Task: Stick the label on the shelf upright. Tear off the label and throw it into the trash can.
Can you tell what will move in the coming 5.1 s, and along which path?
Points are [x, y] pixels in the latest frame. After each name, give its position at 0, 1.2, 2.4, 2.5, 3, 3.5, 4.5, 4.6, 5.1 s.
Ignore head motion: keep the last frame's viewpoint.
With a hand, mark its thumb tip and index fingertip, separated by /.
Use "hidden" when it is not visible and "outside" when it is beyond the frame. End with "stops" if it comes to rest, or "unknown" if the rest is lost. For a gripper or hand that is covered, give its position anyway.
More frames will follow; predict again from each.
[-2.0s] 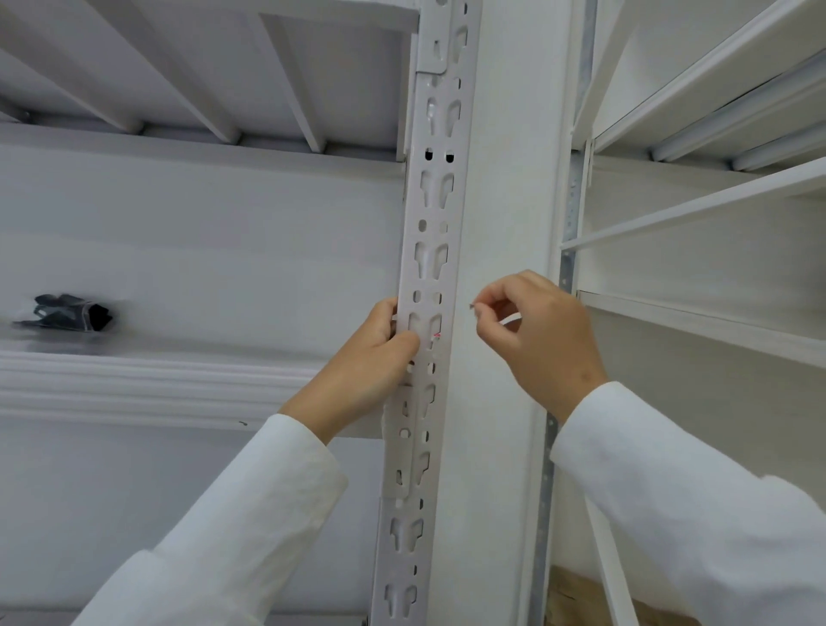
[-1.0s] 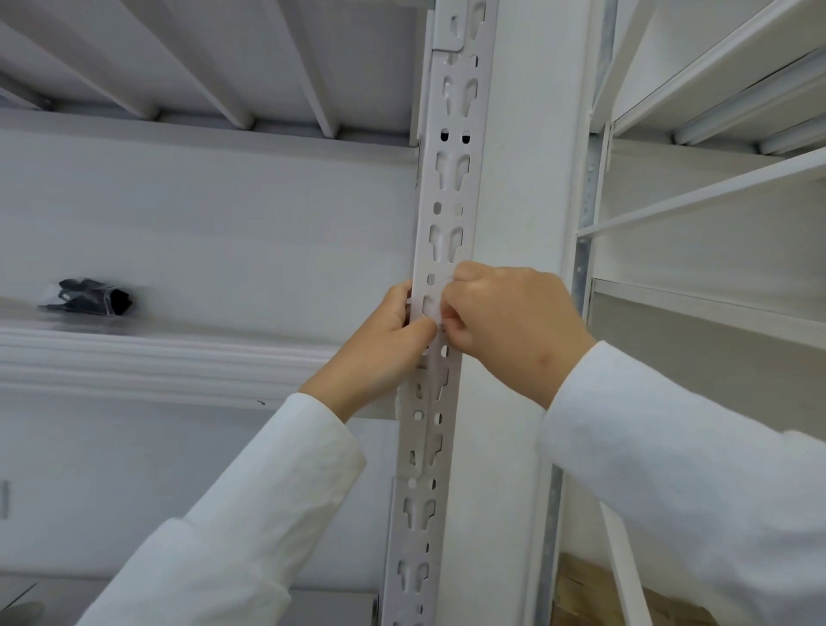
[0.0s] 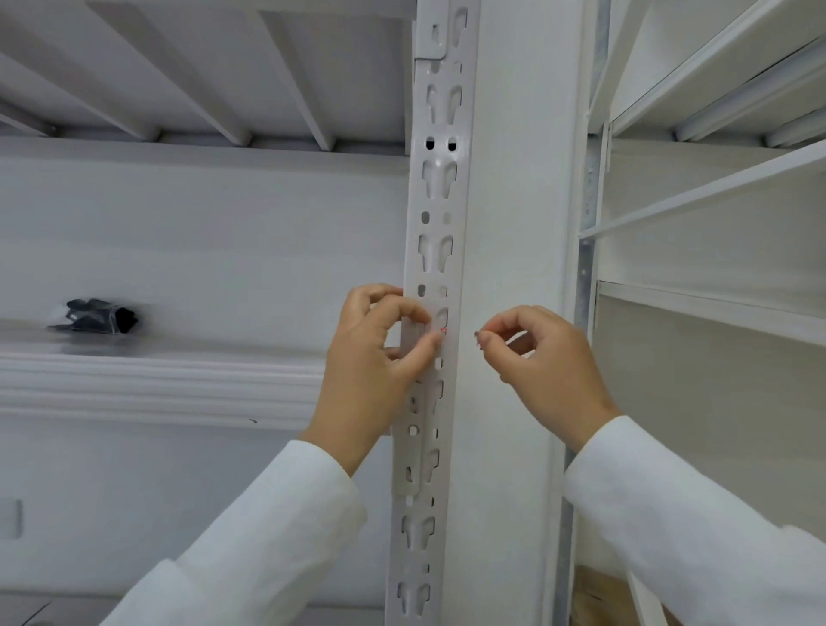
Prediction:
small torn scrap of old label: [478, 337] [483, 353] [466, 374] [470, 374] [460, 367] [242, 526] hidden hidden hidden
left hand: [438, 329]/[435, 316] [435, 307]/[425, 323] [409, 317]/[417, 319] [438, 275]/[431, 283] [402, 364]/[396, 378] [241, 530]/[242, 532] outside outside [189, 616]/outside
right hand: [479, 330]/[480, 341] [482, 348]/[481, 362] [468, 367]/[465, 380] [471, 366]/[469, 381] [461, 363]/[456, 372] [239, 520]/[235, 532] outside outside outside

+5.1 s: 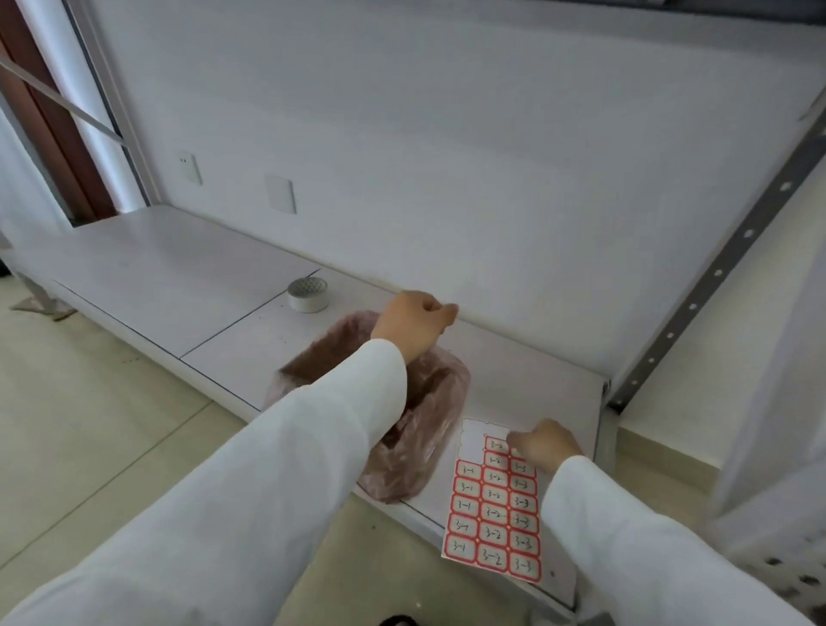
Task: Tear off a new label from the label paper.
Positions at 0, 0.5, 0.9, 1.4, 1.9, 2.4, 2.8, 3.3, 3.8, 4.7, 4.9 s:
sheet of red-bordered labels: [494, 503] [496, 506] [477, 489] [506, 405] [544, 373] [539, 395] [523, 448] [502, 474] stops
red-bordered label marked 3-2: [497, 445] [497, 445] [491, 430] [502, 413] [516, 394] [531, 372] [518, 355] [534, 335] [518, 321] [616, 199] outside
left hand: [452, 305]/[446, 329] [468, 353]/[469, 361] [481, 375]/[481, 372] [534, 345]/[532, 339] [549, 350]/[539, 366] [528, 357]/[530, 372] [504, 343]/[508, 356] [537, 330]/[542, 360] [520, 317]/[526, 365] [523, 259]/[541, 281] [598, 206]/[618, 233]
right hand: [506, 434]/[517, 448] [483, 465]/[521, 431] [503, 436]/[512, 418] [540, 356]/[526, 355] [549, 361]/[534, 363] [565, 378]/[546, 374] [587, 432]/[596, 434] [547, 342]/[519, 339] [524, 316]/[509, 311] [628, 204]/[631, 191] outside

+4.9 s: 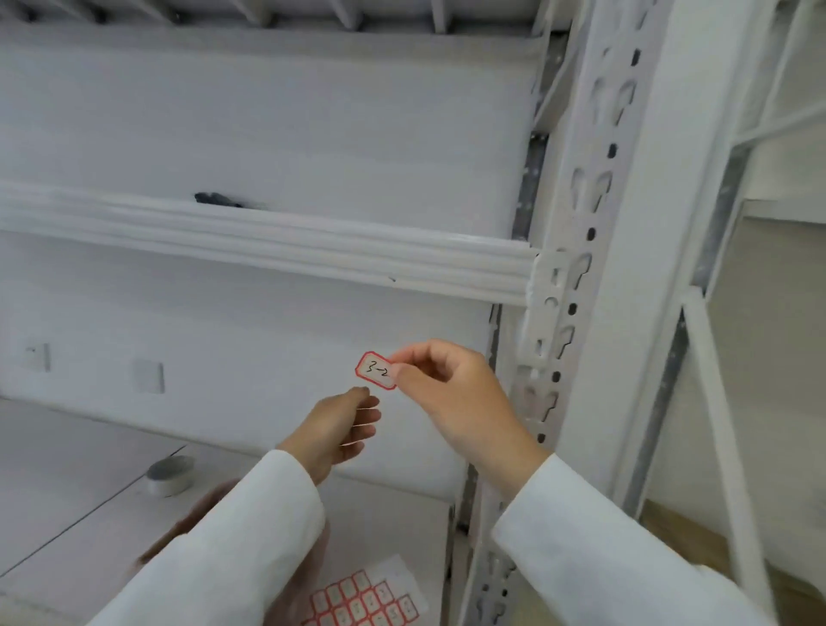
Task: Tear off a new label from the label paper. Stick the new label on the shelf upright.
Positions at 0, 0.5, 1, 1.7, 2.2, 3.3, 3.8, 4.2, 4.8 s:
red-bordered label marked 3-2: [377, 370] [653, 217] [625, 207] [583, 214] [586, 215] [579, 218] [586, 216] [583, 217] [580, 219]
left hand: [369, 391]/[379, 404] [515, 187]/[523, 211] [537, 187]/[547, 193] [563, 182]/[547, 229] [567, 194]/[550, 233] [586, 176]/[544, 243] [605, 204]/[567, 239] [565, 200]/[549, 238] [572, 188]/[538, 245]
right hand: [389, 366]/[384, 366] [670, 206]/[668, 209] [642, 189]/[687, 162] [605, 192]/[633, 175] [611, 190]/[634, 182] [580, 201]/[571, 207] [575, 210]/[566, 206] [580, 199]/[569, 212] [597, 190]/[574, 219]

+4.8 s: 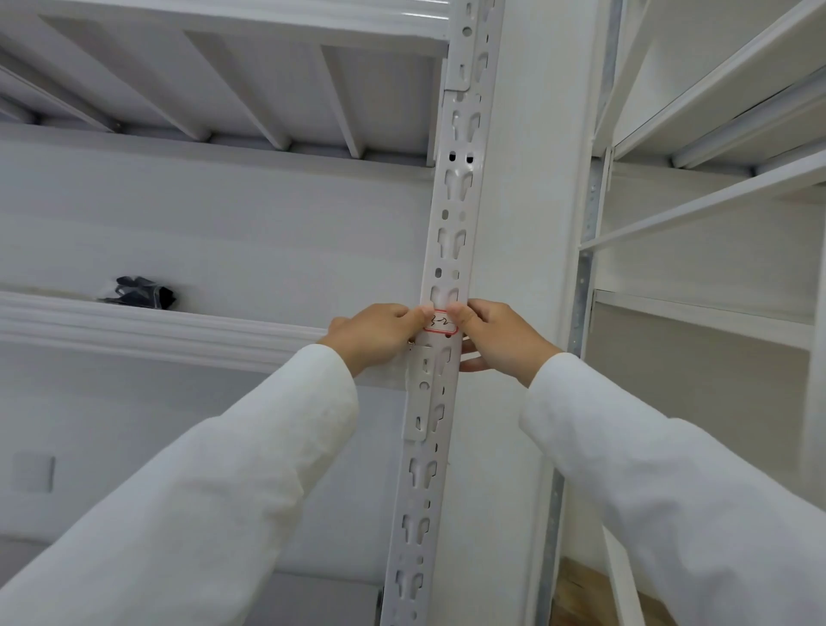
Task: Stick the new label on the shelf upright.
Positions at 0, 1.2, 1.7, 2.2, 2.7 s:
left hand: [431, 300]/[416, 338] [436, 353]/[439, 335] [426, 348]/[433, 332] [421, 338]/[433, 322] [416, 338]/[433, 321]
right hand: [448, 302]/[437, 321] [445, 329]/[430, 325] [439, 304]/[437, 335] [447, 330]/[431, 329] [417, 323]/[434, 332]

